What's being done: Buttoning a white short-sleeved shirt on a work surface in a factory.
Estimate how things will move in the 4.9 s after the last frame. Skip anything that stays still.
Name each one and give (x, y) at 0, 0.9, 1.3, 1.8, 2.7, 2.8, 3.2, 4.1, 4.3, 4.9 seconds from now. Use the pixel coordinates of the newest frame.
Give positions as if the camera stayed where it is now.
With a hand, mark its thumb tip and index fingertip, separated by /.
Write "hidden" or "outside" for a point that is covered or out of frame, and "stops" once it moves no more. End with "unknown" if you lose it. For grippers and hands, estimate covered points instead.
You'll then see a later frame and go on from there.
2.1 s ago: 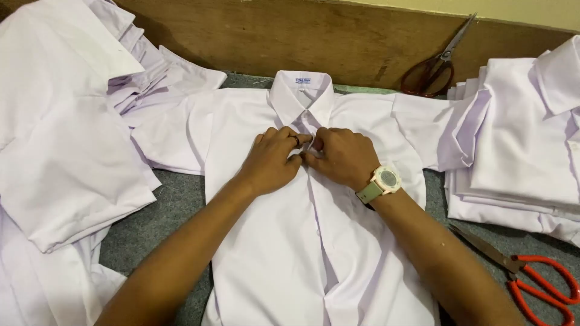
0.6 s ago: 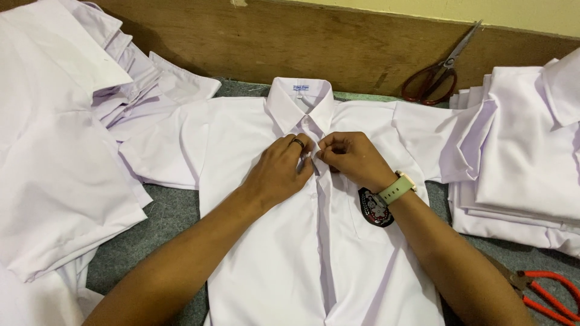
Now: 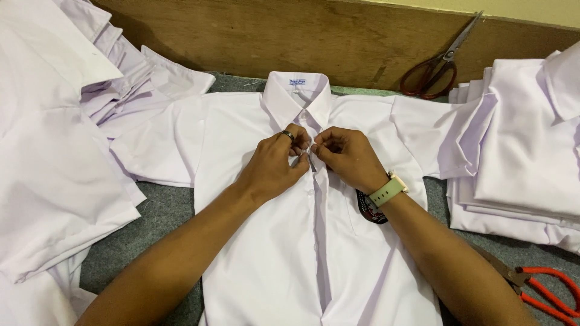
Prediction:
left hand: (303, 158)/(304, 144) (306, 148)/(306, 147) (306, 154)/(308, 148) (306, 152)/(309, 147) (304, 149)/(308, 147) (303, 151)/(307, 150) (302, 157)/(304, 156) stops

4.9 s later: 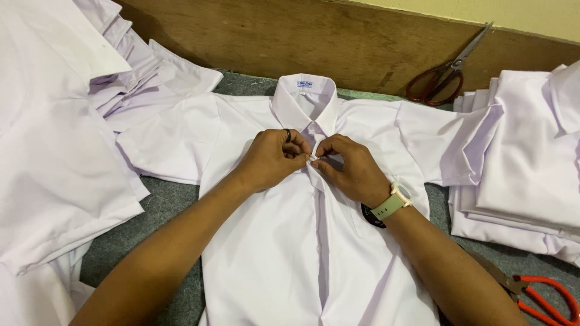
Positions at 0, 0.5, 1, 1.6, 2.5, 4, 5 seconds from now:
left hand: (306, 157)/(307, 155) (305, 161)/(302, 149) (305, 160)/(305, 152) (309, 163)/(306, 148) (302, 155)/(309, 139) (312, 161)/(303, 159) (330, 208)/(319, 217)
right hand: (316, 163)/(319, 155) (317, 163)/(317, 159) (318, 160)/(316, 162) (319, 158)/(319, 157) (314, 162)/(316, 154) (328, 129)/(324, 110) (321, 105)/(325, 102)

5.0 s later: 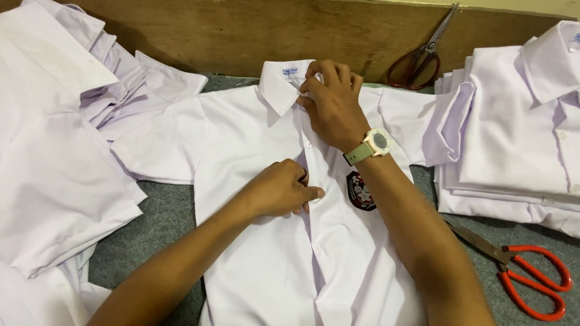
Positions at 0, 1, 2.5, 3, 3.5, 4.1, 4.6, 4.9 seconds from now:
white short-sleeved shirt with chest badge: (307, 206) (314, 208) (311, 208) (309, 211) (311, 220) (309, 222) (308, 227) (308, 229)
left hand: (316, 194)/(308, 203) (323, 299)/(321, 296) unknown
right hand: (302, 97)/(305, 95) (302, 104)/(305, 101) (295, 103)/(301, 102) (296, 104)/(301, 102) (296, 106)/(301, 103) (298, 106)/(302, 103) (301, 107)/(303, 105) (296, 110)/(300, 105)

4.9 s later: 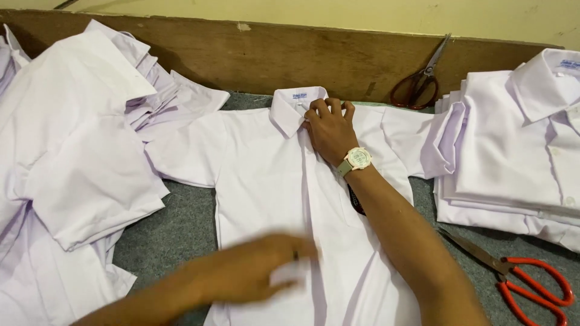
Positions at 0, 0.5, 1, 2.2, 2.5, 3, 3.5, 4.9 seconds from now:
left hand: (297, 252)/(296, 221) (305, 259)/(314, 215) (259, 193)/(267, 182) (249, 90)/(253, 85) (245, 79)/(251, 79) (242, 83)/(248, 77) (261, 103)/(271, 83) (265, 104)/(266, 102)

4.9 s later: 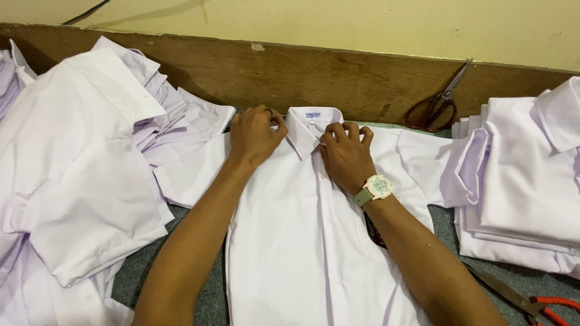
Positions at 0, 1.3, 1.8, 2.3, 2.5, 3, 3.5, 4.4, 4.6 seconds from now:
left hand: (277, 126)/(277, 123) (265, 133)/(267, 129) (254, 116)/(241, 84) (267, 111)/(253, 119) (269, 116)/(259, 109) (267, 117)/(262, 107) (332, 166)/(318, 174) (307, 145)/(306, 137) (309, 146)/(307, 143)

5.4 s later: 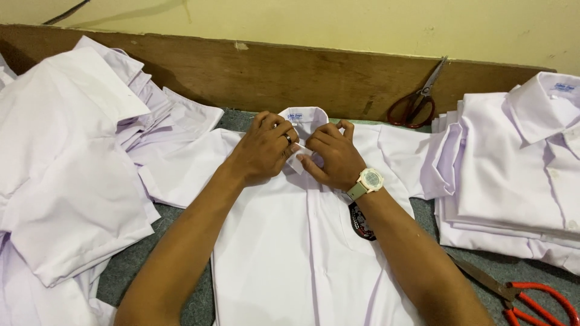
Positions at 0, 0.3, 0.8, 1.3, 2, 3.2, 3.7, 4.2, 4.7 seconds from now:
left hand: (301, 146)/(290, 147) (298, 151)/(294, 148) (276, 127)/(267, 122) (276, 123)/(280, 115) (276, 124)/(283, 120) (300, 132)/(298, 130) (303, 135)/(299, 120) (310, 159)/(290, 121) (309, 163)/(290, 124)
right hand: (302, 155)/(310, 153) (299, 156)/(305, 154) (301, 151)/(306, 152) (316, 143)/(317, 128) (327, 128)/(331, 126) (334, 142)/(333, 127) (357, 129)/(361, 124) (314, 148)/(312, 134) (315, 142)/(317, 132)

